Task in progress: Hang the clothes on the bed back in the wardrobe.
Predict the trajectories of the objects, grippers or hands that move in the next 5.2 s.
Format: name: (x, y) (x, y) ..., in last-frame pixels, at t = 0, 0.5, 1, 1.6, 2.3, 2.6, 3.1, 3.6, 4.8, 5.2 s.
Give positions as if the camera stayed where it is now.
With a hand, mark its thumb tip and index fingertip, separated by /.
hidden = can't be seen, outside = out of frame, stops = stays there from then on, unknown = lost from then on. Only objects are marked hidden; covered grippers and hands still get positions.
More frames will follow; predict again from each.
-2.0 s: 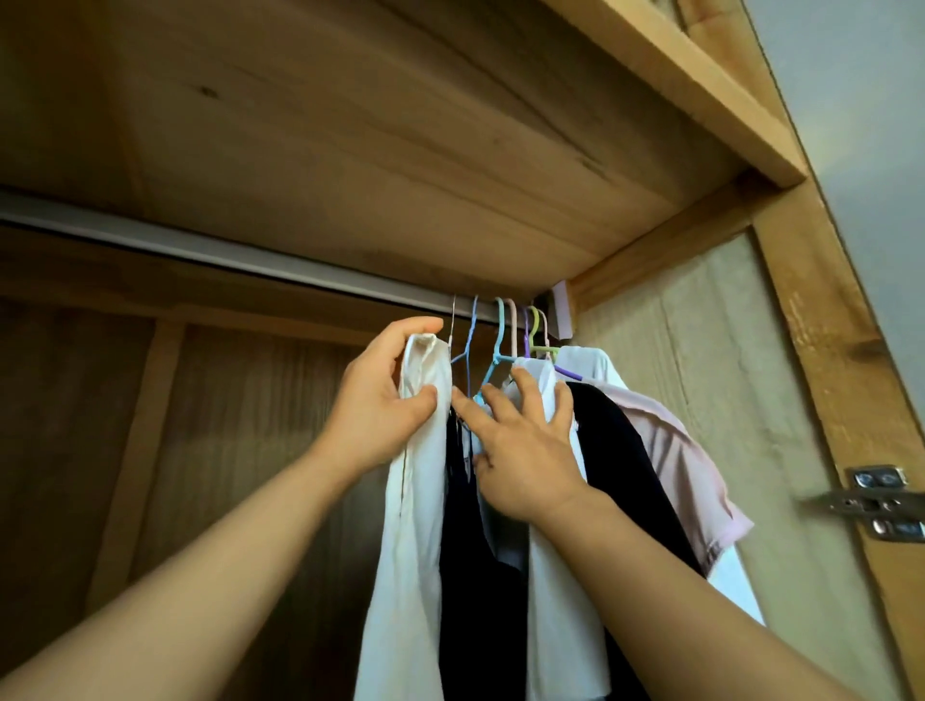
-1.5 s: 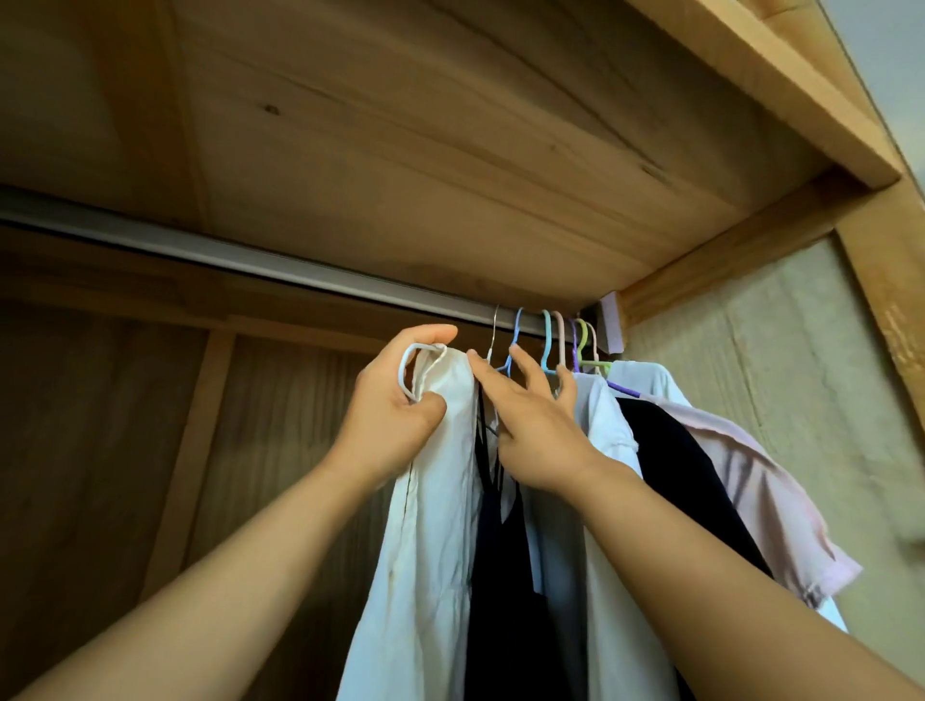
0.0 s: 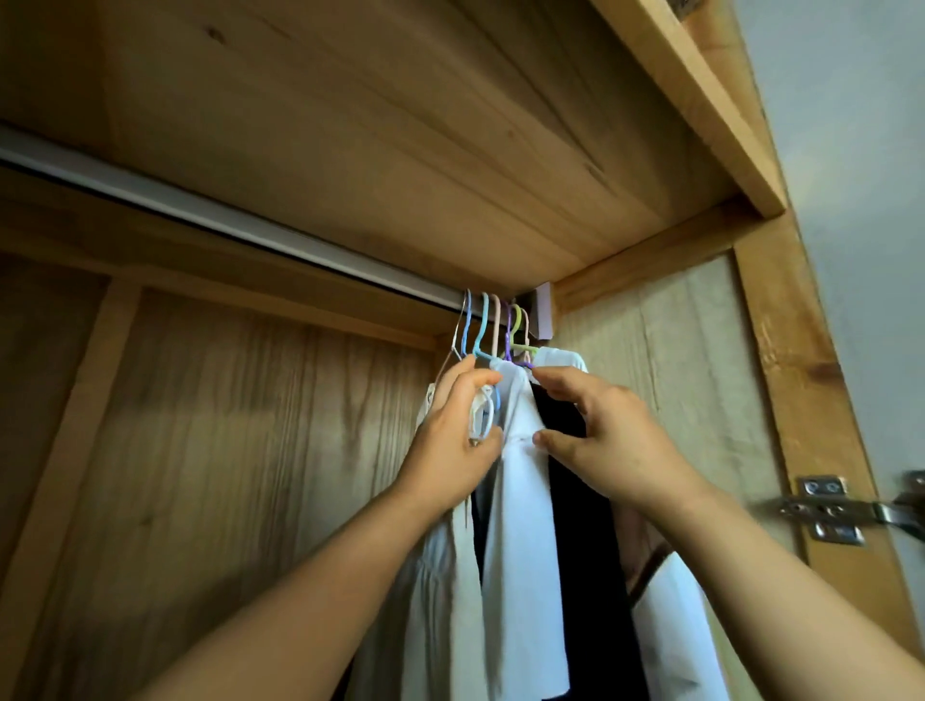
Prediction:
white sleeveless dress on hanger: (434, 578) (153, 390) stops
left hand: (491, 430)/(501, 378) (581, 529)/(538, 438) unknown
right hand: (533, 433)/(526, 365) (688, 611)/(676, 507) unknown

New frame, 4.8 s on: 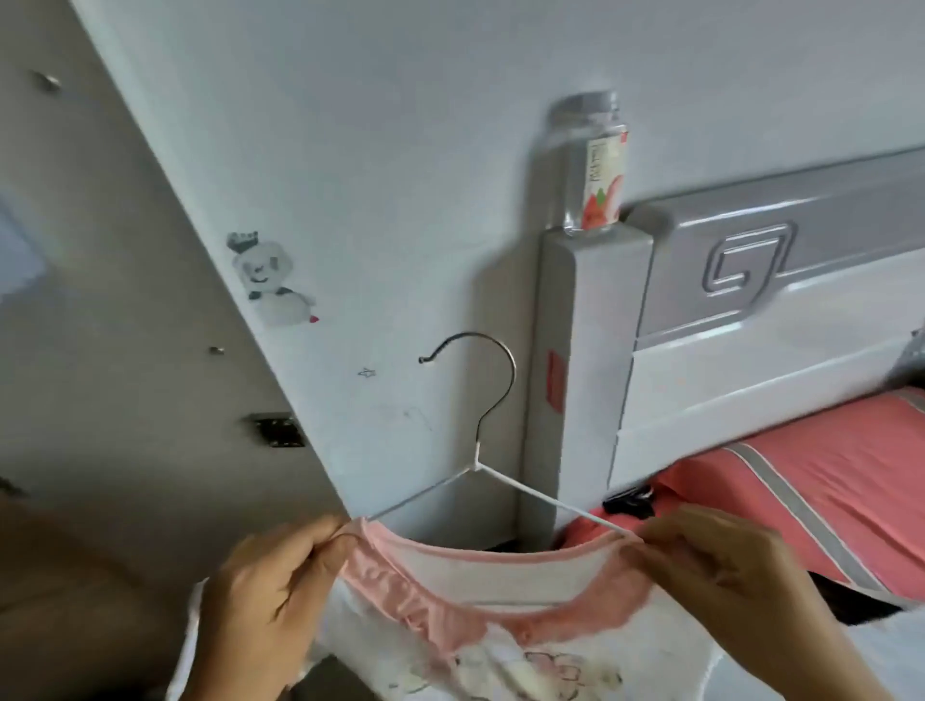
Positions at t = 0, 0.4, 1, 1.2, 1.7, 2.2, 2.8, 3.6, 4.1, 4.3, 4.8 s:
pink-collared cartoon nightdress on hanger: (499, 672) (282, 650) outside outside hidden hidden hidden hidden hidden hidden hidden
left hand: (348, 534)/(349, 503) outside unknown
right hand: (630, 559)/(626, 538) (317, 511)/(311, 473) unknown

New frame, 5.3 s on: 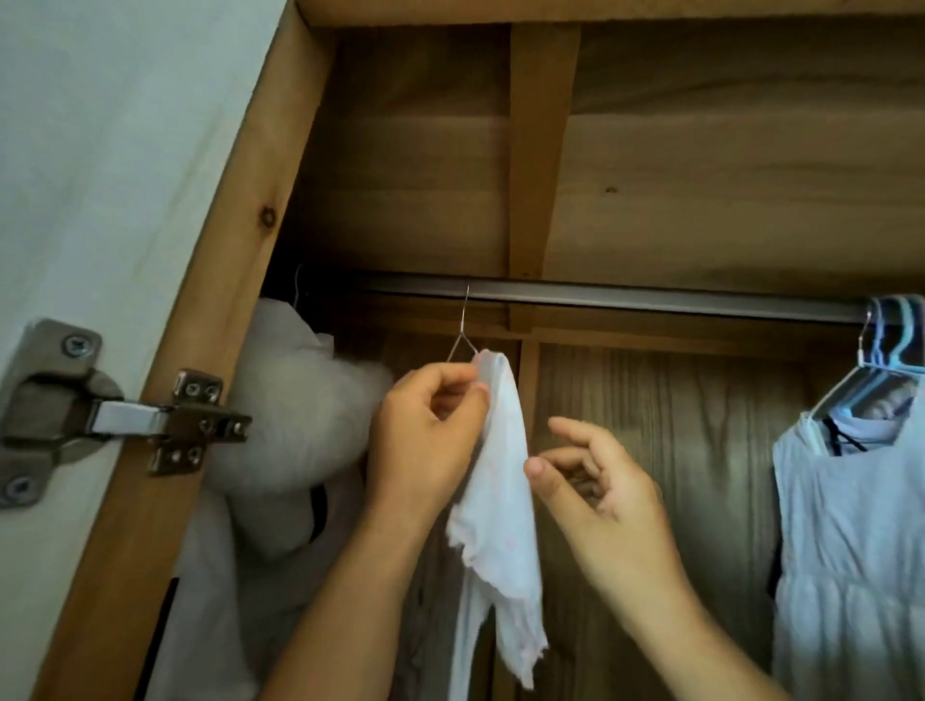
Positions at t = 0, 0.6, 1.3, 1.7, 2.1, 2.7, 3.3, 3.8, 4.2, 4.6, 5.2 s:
pink-collared cartoon nightdress on hanger: (496, 535) (433, 599) stops
left hand: (481, 384)/(485, 367) outside unknown
right hand: (519, 465)/(538, 416) outside unknown

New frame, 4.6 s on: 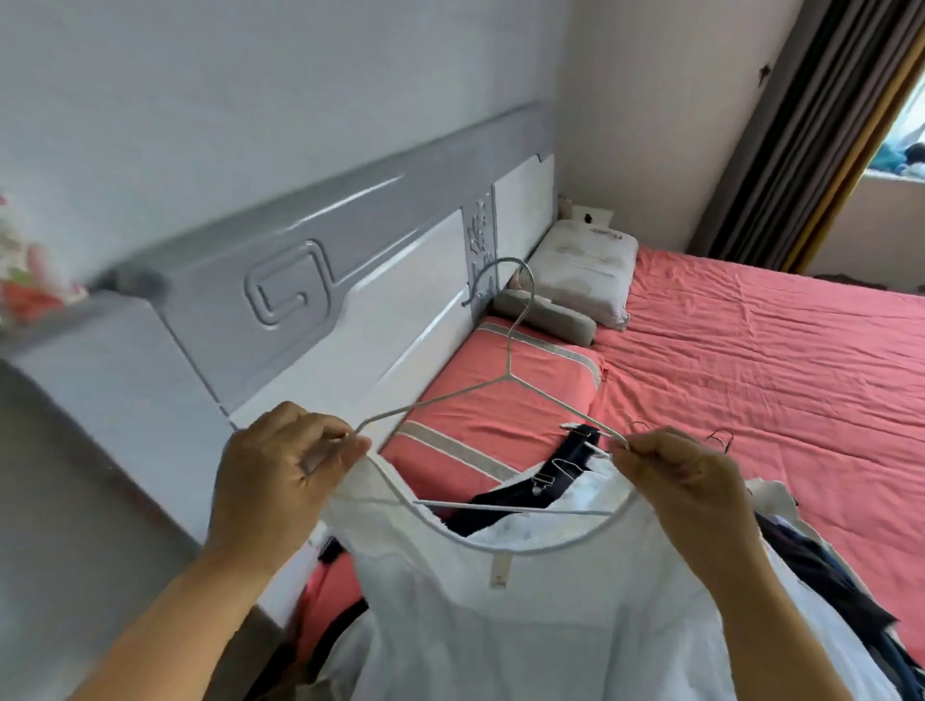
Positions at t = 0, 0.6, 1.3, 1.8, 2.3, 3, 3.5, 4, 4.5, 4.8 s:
white scoop-neck dress on hanger: (506, 636) outside hidden hidden hidden hidden hidden hidden hidden hidden
right hand: (608, 458)/(606, 459) (93, 545)/(40, 499) unknown

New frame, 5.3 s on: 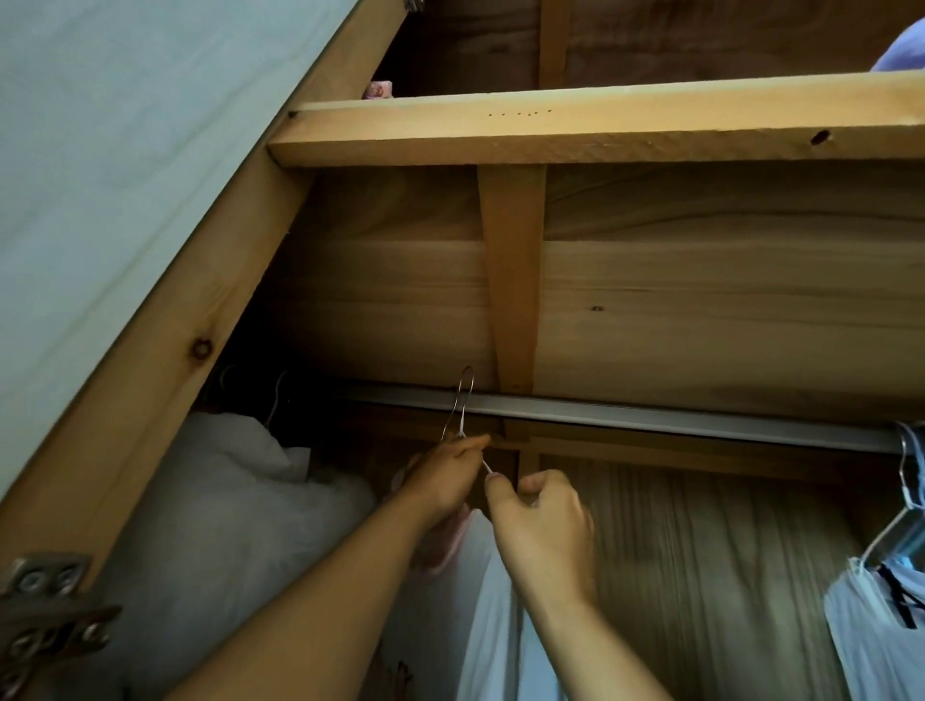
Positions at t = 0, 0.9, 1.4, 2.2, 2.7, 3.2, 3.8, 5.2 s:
white scoop-neck dress on hanger: (528, 658) (495, 654) outside outside stops
left hand: (471, 441)/(491, 427) (491, 466)/(483, 448) (460, 474)/(476, 468) outside unknown
right hand: (491, 470)/(513, 472) (467, 497)/(513, 471) (411, 567)/(457, 488) outside unknown

